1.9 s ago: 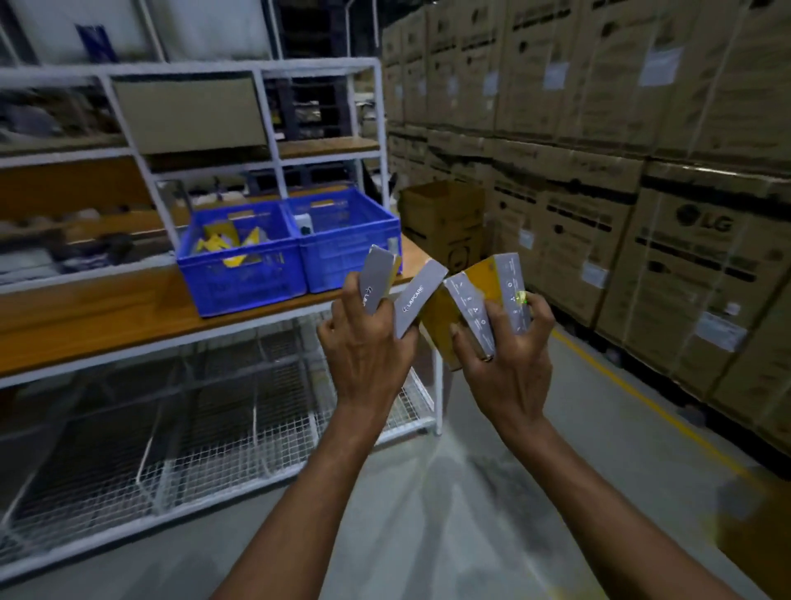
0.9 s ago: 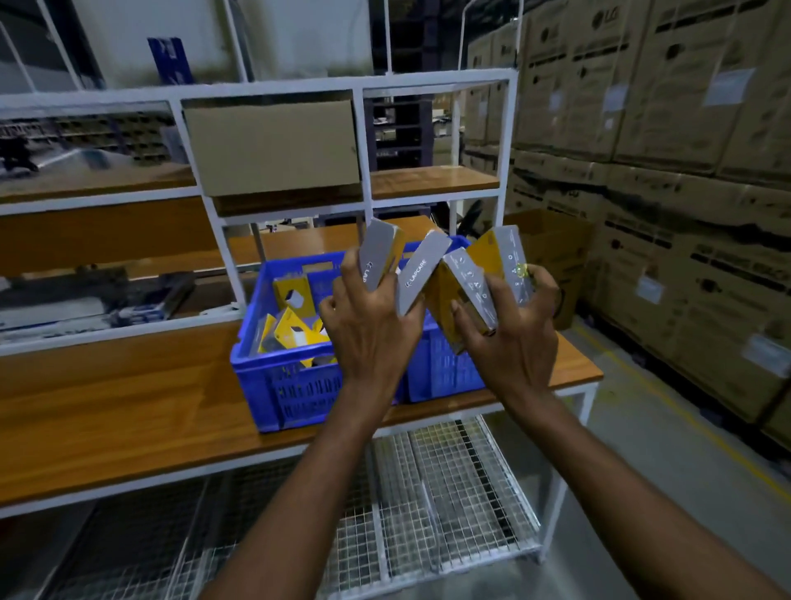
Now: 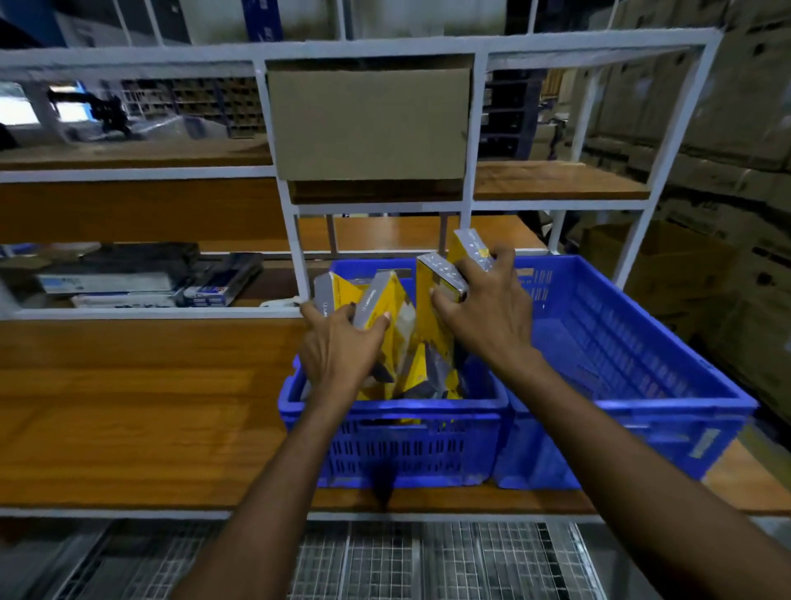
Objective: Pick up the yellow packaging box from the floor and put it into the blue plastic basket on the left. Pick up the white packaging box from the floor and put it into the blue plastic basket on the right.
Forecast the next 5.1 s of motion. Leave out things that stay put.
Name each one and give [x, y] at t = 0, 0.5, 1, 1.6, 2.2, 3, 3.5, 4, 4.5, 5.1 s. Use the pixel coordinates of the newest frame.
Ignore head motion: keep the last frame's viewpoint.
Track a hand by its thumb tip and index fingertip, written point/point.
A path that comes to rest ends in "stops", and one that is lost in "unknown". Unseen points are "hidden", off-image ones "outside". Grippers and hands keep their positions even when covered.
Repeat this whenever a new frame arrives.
pair of yellow and grey boxes: [361, 309] [366, 334] [367, 344] [383, 349] [375, 364] [375, 364] [375, 364] hidden hidden hidden
pair of yellow and grey boxes: [450, 285] [440, 315] [402, 299] [412, 318] [430, 357] [430, 357] [430, 357] hidden hidden hidden
left hand: [388, 313]/[354, 310] [382, 330]/[360, 320] [383, 307]/[366, 297] [399, 316]/[397, 313] [407, 319]/[411, 311] [529, 408]/[529, 367] outside unknown
right hand: [439, 287]/[460, 273] [433, 287]/[452, 272] [407, 316]/[397, 268] [404, 324]/[410, 295] [435, 330]/[430, 330] [579, 420]/[567, 386] outside unknown

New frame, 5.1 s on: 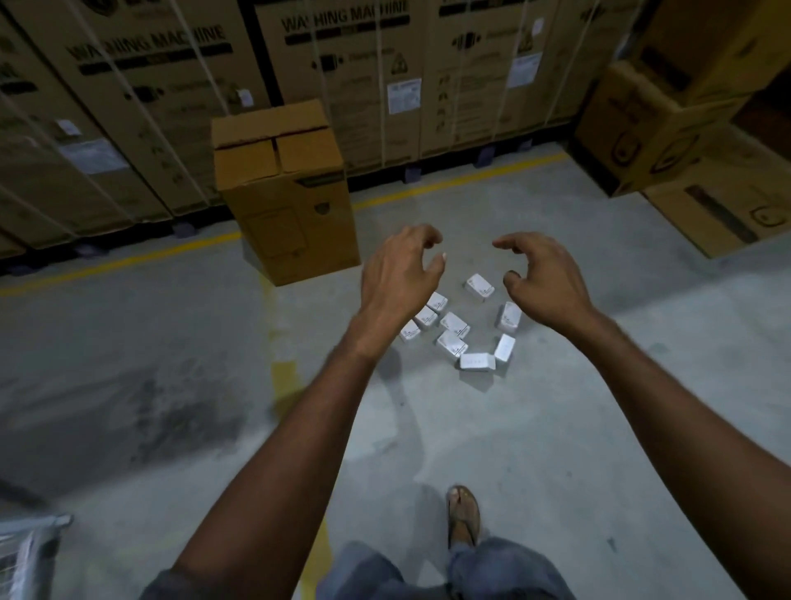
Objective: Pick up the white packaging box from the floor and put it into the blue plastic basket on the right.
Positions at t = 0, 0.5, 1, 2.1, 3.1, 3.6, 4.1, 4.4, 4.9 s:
small white box: [409, 330] [409, 330] [409, 330] [399, 310] [395, 290] [388, 286] [400, 291] [403, 293] [387, 286]
small white box: [425, 317] [425, 317] [425, 317] [416, 311] [414, 290] [409, 289] [416, 302] [420, 303] [406, 293]
white box with orange panel: [455, 325] [455, 325] [455, 325] [455, 325] [455, 325] [455, 325] [448, 323] [447, 326] [424, 310]
left hand: [445, 250]/[438, 235] [387, 244]/[395, 236] [388, 303]/[400, 296] [401, 323]/[402, 303] [400, 291]/[392, 277] [407, 288]/[397, 281] [417, 309]/[409, 291] [420, 310]/[410, 291] [409, 302]/[398, 287]
right hand: [510, 276]/[498, 242] [443, 267]/[436, 249] [423, 311]/[419, 301] [413, 322]/[425, 310] [414, 297]/[416, 294] [406, 298]/[417, 292] [442, 323]/[457, 314] [444, 330]/[456, 317] [418, 307]/[429, 303]

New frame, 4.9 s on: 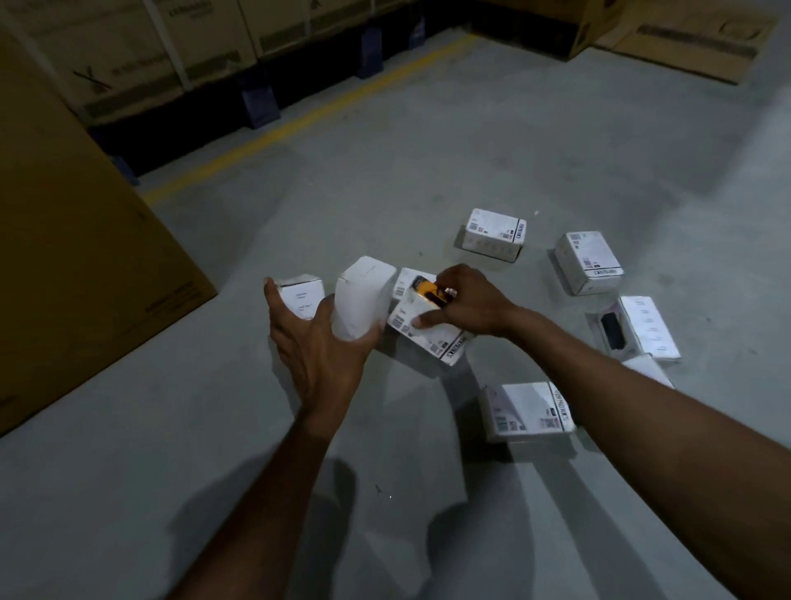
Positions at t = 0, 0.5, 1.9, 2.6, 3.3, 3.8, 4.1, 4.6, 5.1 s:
small white box: [300, 301] [265, 313] hidden hidden hidden hidden hidden hidden hidden
small white box: [363, 298] [329, 309] hidden hidden hidden hidden hidden hidden hidden
white box with orange panel: [429, 323] [398, 330] hidden hidden hidden hidden hidden hidden hidden
left hand: [385, 316]/[333, 292] [350, 323]/[276, 297] unknown
right hand: [412, 321]/[430, 300] [382, 346]/[400, 298] unknown

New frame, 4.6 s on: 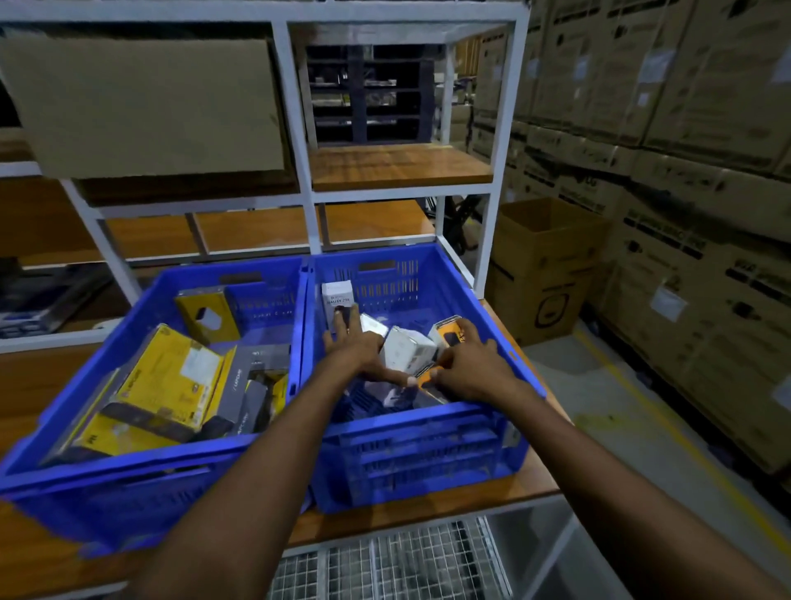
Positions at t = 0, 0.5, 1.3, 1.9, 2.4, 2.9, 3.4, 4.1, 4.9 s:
small white box: [370, 333] [351, 385] [351, 385] [351, 385] [351, 385] hidden hidden hidden hidden
small white box: [407, 355] [390, 390] [390, 390] [390, 390] [390, 390] hidden hidden hidden hidden
white box with orange panel: [450, 335] [432, 331] [432, 359] [432, 424] outside hidden hidden hidden hidden
left hand: [411, 382]/[381, 353] [397, 339]/[393, 322] [416, 362]/[416, 328] [466, 370]/[463, 337] outside unknown
right hand: [430, 375]/[438, 367] [448, 356]/[438, 356] [448, 368]/[445, 370] [514, 384]/[516, 347] outside unknown

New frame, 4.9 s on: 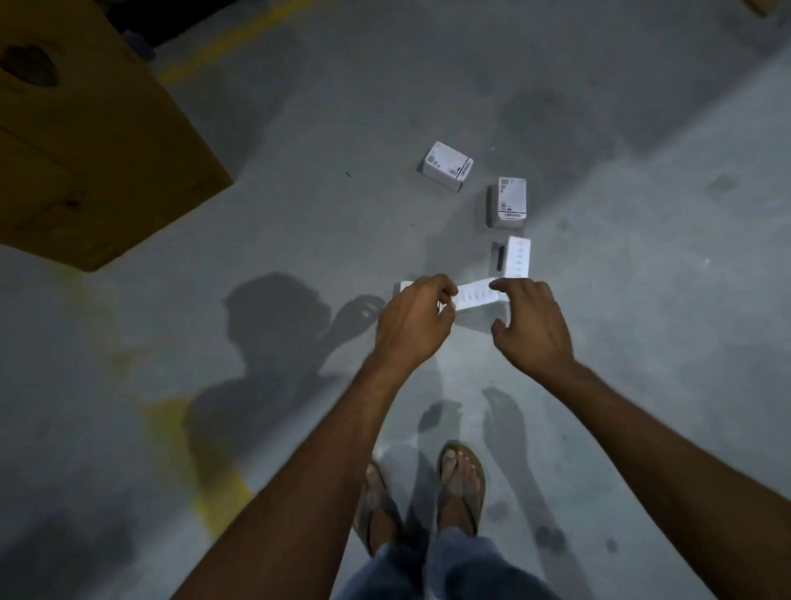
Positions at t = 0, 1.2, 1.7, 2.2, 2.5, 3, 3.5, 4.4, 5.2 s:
white 65W box with orange panel: [410, 292] [454, 237] [456, 246] [434, 236] [423, 238] [423, 224] [423, 224] outside hidden
white Halley power bank box: [477, 294] [493, 247] [489, 241] [459, 235] [446, 237] [445, 220] [442, 219] outside hidden
white Halley power bank box: [515, 257] [515, 257] [515, 257] [487, 221] [470, 229] [494, 197] [465, 211] [439, 27] hidden
white 65W box with orange panel: [509, 202] [509, 202] [509, 202] [509, 202] [509, 202] [509, 202] [492, 186] outside hidden
left hand: [445, 303]/[451, 291] [464, 231]/[455, 218] [455, 235]/[462, 237] [439, 225]/[457, 222] [426, 227]/[448, 221] [427, 216]/[439, 208] [429, 217]/[434, 209] outside unknown
right hand: [499, 324]/[493, 289] [480, 241]/[504, 235] [479, 235]/[493, 233] [467, 219]/[467, 215] [478, 216]/[466, 215] [489, 197]/[513, 191] [461, 214]/[482, 204] [477, 41]/outside unknown

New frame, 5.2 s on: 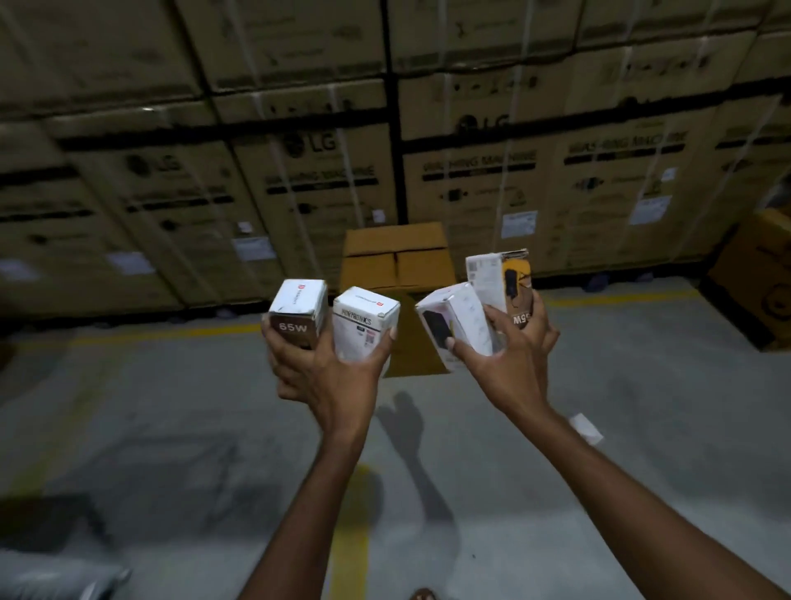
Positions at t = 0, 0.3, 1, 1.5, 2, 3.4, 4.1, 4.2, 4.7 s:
white 65W box with orange panel: [298, 313] [20, 449] hidden hidden hidden hidden hidden hidden hidden
white Halley power bank box: [365, 325] [158, 423] outside hidden hidden hidden hidden hidden hidden
white Halley power bank box: [455, 324] [276, 396] outside hidden outside outside outside outside hidden
white 65W box with orange panel: [501, 287] [297, 347] outside hidden outside outside outside outside hidden
left hand: [386, 336]/[333, 322] [201, 418]/[132, 422] unknown
right hand: [441, 348]/[468, 314] [281, 422]/[307, 366] outside outside outside outside outside outside [241, 574]/[230, 511]

